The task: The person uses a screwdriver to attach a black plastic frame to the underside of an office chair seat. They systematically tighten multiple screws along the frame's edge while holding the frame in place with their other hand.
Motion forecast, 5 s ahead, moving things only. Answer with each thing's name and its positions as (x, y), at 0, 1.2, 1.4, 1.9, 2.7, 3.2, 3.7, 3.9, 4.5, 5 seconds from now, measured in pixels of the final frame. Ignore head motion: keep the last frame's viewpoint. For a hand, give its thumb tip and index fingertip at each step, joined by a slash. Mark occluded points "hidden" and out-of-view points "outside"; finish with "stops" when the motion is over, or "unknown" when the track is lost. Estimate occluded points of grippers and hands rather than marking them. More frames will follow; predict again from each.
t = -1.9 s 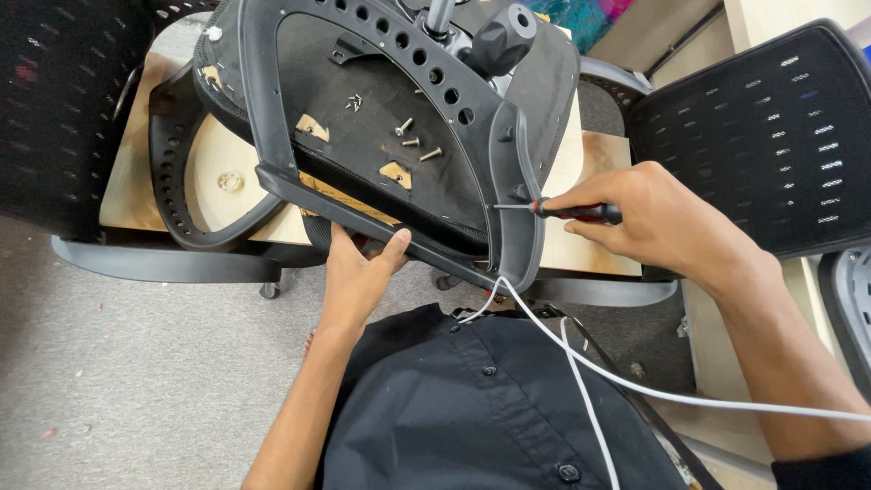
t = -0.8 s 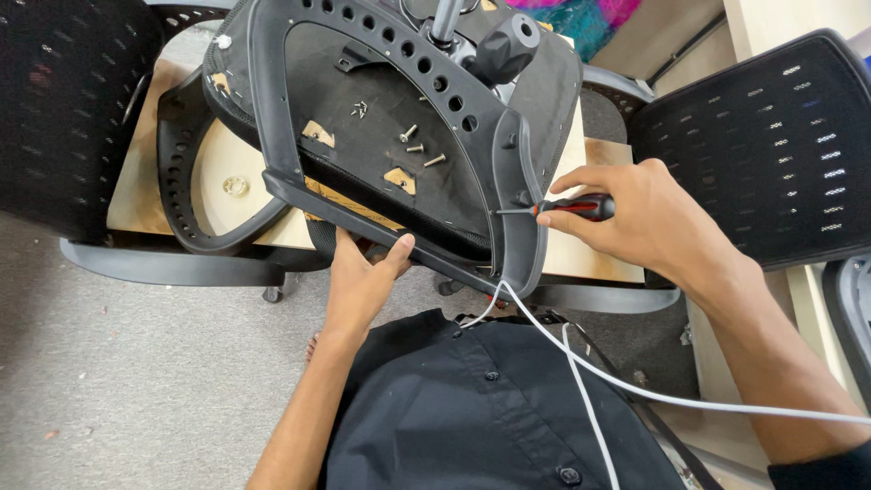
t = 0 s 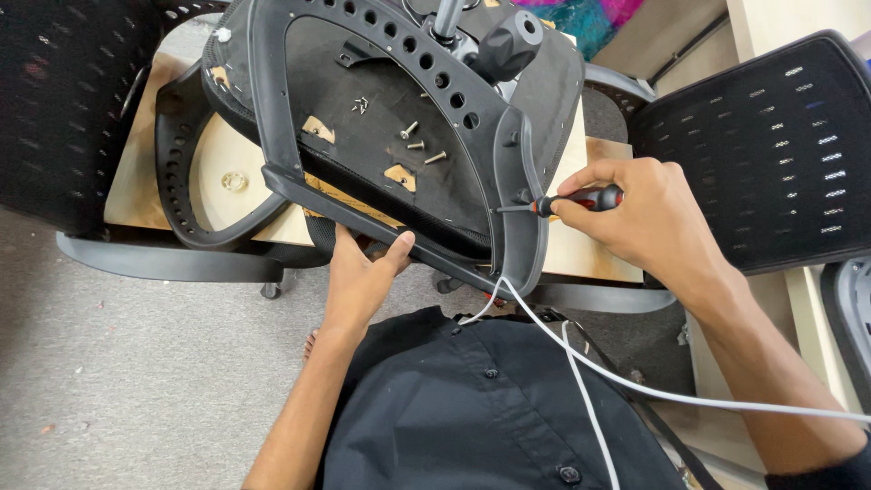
black plastic armrest frame with holes: (441, 82) (440, 82) (440, 82) (441, 81) (440, 85) (427, 93) stops
left hand: (408, 236)/(372, 213) (407, 236)/(371, 211) (407, 235)/(371, 211) (407, 236)/(376, 218) (476, 216)/(467, 204) (483, 195)/(482, 204) (486, 197)/(477, 216) stops
right hand: (561, 209)/(565, 196) (559, 217)/(560, 198) (553, 228)/(541, 197) (563, 203)/(566, 197) (564, 222)/(564, 198) (562, 230)/(552, 208) (571, 185)/(575, 185) (569, 199)/(564, 179) (555, 224)/(561, 186) (561, 204)/(568, 180)

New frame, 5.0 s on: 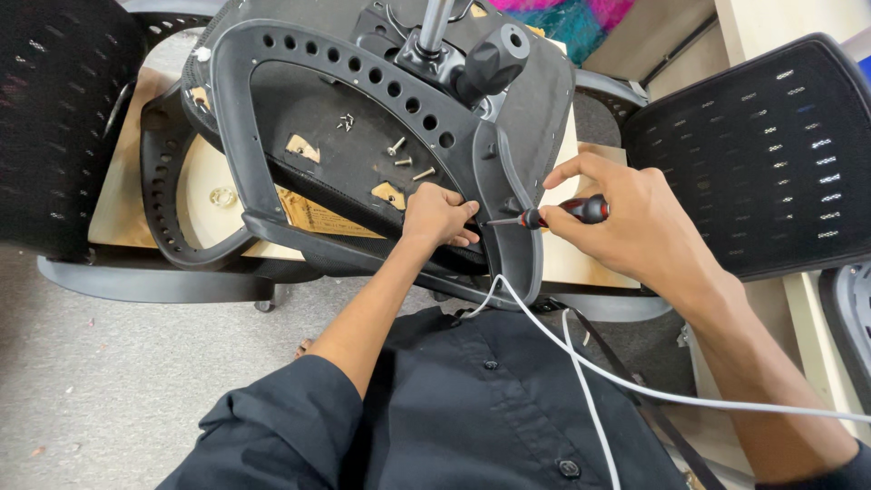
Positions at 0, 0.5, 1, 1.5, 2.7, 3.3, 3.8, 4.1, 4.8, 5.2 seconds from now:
right hand: (545, 213)/(552, 188) (536, 232)/(541, 210) (545, 217)/(548, 209) (540, 238)/(548, 201) (557, 208)/(557, 202) (548, 221)/(557, 165) (559, 202)/(563, 179) (554, 214)/(563, 169) (553, 213)/(556, 194) (550, 217)/(555, 202)

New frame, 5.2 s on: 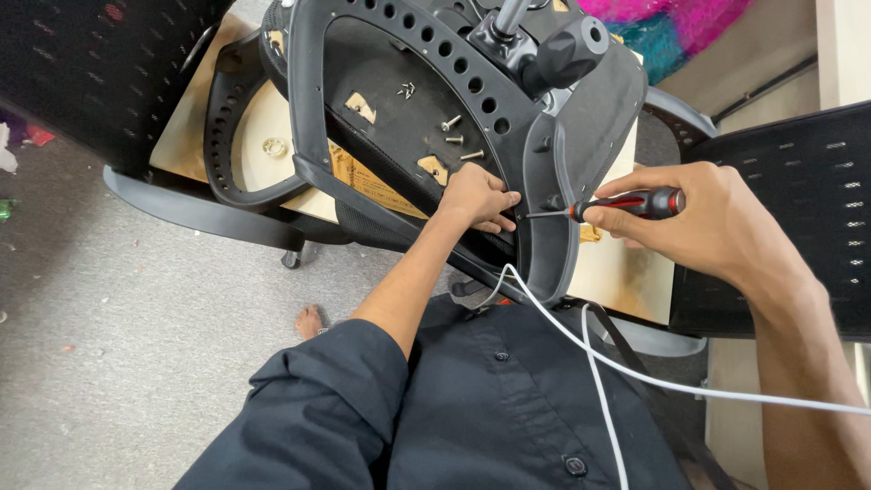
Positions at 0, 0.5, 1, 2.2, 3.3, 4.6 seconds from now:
red and black screwdriver: (599, 210) (601, 211) (602, 213) (604, 216) (560, 191) (565, 193)
left hand: (515, 197)/(510, 205) (516, 196)/(511, 209) (517, 195)/(512, 206) (522, 218)/(529, 205) (422, 115)/(416, 115) (308, 147)/(335, 165)
right hand: (598, 215)/(604, 202) (611, 225)/(608, 197) (608, 214)/(612, 199) (610, 232)/(613, 191) (561, 206)/(575, 183) (580, 200)/(592, 181)

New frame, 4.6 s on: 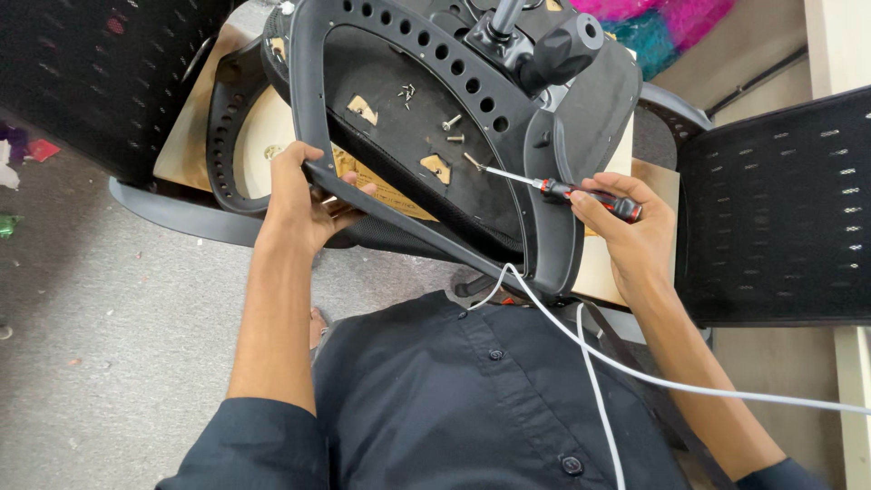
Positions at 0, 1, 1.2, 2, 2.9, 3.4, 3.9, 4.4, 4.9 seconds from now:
red and black screwdriver: (566, 192) (561, 168) (545, 156) (597, 155) (580, 218) (513, 270) (533, 259) (575, 240) (598, 231)
black plastic armrest frame with holes: (472, 86) (476, 92) (476, 94) (498, 34) (463, 4) (461, 8) (420, 18) (433, 45) (439, 79)
silver bolt: (472, 161) (468, 138) (460, 138) stops
left hand: (312, 149)/(338, 167) (327, 164)/(351, 172) (329, 166)/(351, 172) (382, 202)/(398, 193) (410, 210)/(411, 191) (444, 215)/(468, 197) (465, 212)/(481, 214) (369, 194)/(374, 193) (424, 256)/(425, 235)
right hand: (582, 199)/(594, 180) (578, 176)/(587, 162) (566, 167)/(575, 151) (625, 170)/(646, 145) (639, 186)/(617, 205) (550, 183)/(547, 194) (555, 171)/(539, 167) (577, 167)/(552, 155) (597, 154)/(586, 132)

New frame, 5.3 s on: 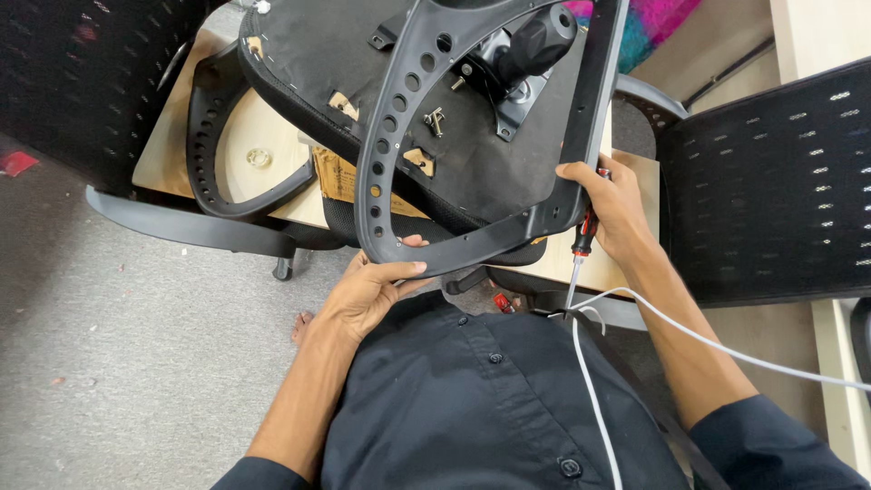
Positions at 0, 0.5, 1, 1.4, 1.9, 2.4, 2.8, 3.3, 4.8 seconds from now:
red and black screwdriver: (584, 238) (606, 227) (613, 224) (615, 217) (628, 196) (612, 189) (615, 192) (614, 195) (607, 192)
black plastic armrest frame with holes: (412, 83) (423, 102) (425, 97) (420, 97) (415, 95) (415, 95) (413, 101) stops
left hand: (418, 266)/(414, 241) (426, 259)/(426, 246) (431, 258)/(427, 247) (431, 240)/(405, 215) (422, 224)/(357, 163) (508, 249)/(504, 212) (531, 240)/(524, 209) (524, 259)/(520, 213) (523, 263)/(523, 214)
right hand: (563, 171)/(562, 159) (586, 169)/(581, 164) (590, 152)/(607, 135) (674, 122)/(671, 139) (686, 166)/(734, 137) (644, 164)/(684, 156) (646, 166)/(686, 158) (658, 194)/(672, 171) (680, 147)/(645, 173)

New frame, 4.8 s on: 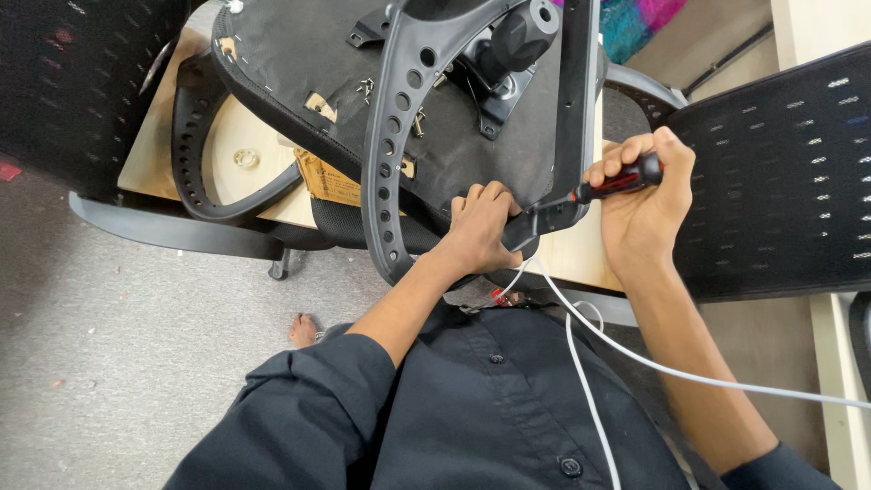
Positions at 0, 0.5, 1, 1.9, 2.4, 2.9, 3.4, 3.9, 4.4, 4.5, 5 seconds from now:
right hand: (669, 141)/(634, 168) (658, 161)/(642, 205) (693, 141)/(652, 170) (667, 155)/(630, 196) (705, 143)/(654, 163) (688, 156)/(651, 199) (690, 156)/(641, 183) (701, 141)/(648, 155) (674, 168)/(637, 201) (674, 165)/(635, 183) (684, 166)/(640, 191)

